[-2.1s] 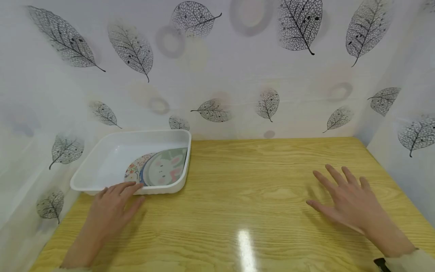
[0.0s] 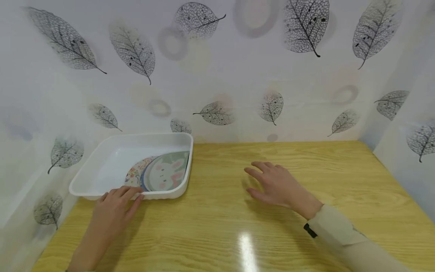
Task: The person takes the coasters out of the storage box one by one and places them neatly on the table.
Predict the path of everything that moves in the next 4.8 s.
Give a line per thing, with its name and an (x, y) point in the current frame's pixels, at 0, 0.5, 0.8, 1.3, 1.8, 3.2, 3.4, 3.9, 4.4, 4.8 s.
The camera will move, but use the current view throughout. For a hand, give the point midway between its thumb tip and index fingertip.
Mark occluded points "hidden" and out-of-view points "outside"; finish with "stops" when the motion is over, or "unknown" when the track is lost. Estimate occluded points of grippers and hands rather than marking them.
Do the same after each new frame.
green bunny coaster: (168, 172) (168, 172) (168, 172) (168, 172) (168, 172) (165, 172) (164, 171) (166, 169) (168, 165) (171, 162)
right hand: (247, 180) (229, 176) (219, 177) (204, 171) (191, 160) (172, 160) (168, 162) (174, 151) (180, 152) (186, 151)

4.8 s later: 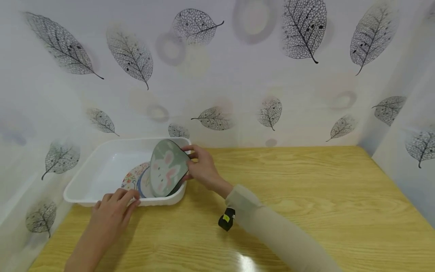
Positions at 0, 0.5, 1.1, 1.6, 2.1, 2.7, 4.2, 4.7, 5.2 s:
green bunny coaster: (169, 168) (173, 167) (178, 162) (180, 161) (187, 160) (196, 160) (217, 158) (227, 154) (236, 150)
right hand: (184, 156) (190, 157) (198, 152) (203, 152) (210, 152) (220, 152) (242, 151) (252, 148) (261, 145)

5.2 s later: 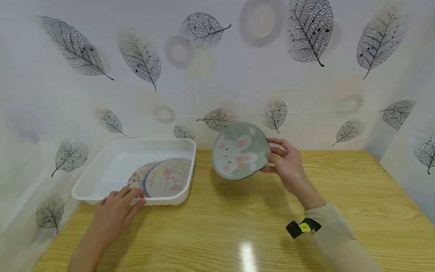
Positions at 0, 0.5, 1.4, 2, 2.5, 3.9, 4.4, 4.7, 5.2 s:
green bunny coaster: (241, 151) (249, 151) (267, 150) (283, 151) (292, 154) (323, 159) (329, 161) (331, 162) (331, 164)
left hand: (144, 202) (144, 202) (143, 201) (153, 202) stops
right hand: (266, 146) (275, 146) (293, 147) (311, 149) (320, 154) (350, 162) (356, 164) (358, 166) (358, 167)

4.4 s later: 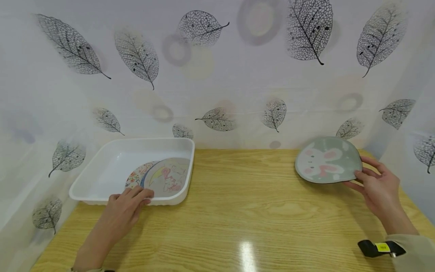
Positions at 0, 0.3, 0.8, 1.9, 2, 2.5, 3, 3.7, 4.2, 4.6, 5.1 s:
green bunny coaster: (328, 160) (331, 162) (331, 164) (330, 166) (331, 166) (330, 167) (328, 169) stops
right hand: (356, 163) (358, 165) (357, 167) (356, 164) (356, 162) (358, 162) (355, 163) (353, 167) (354, 169) (356, 171) (357, 175)

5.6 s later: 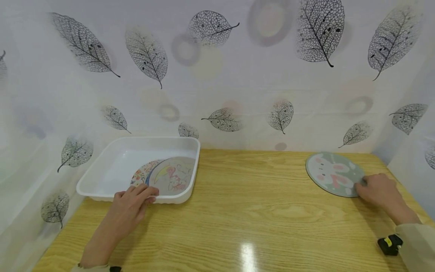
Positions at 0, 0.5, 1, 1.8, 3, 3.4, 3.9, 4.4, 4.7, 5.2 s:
white plastic storage box: (142, 170) (142, 170) (142, 170) (143, 170) (161, 173) (167, 173) stops
left hand: (155, 198) (155, 197) (155, 198) (154, 199) (174, 204) (181, 203) (177, 203) (161, 204) stops

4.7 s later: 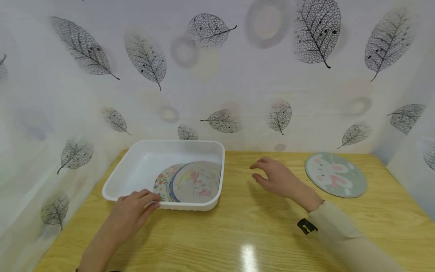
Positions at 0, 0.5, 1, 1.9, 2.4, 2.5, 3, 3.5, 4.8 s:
right hand: (252, 174) (239, 172) (232, 170) (215, 166) (207, 163) (206, 163) (201, 162) stops

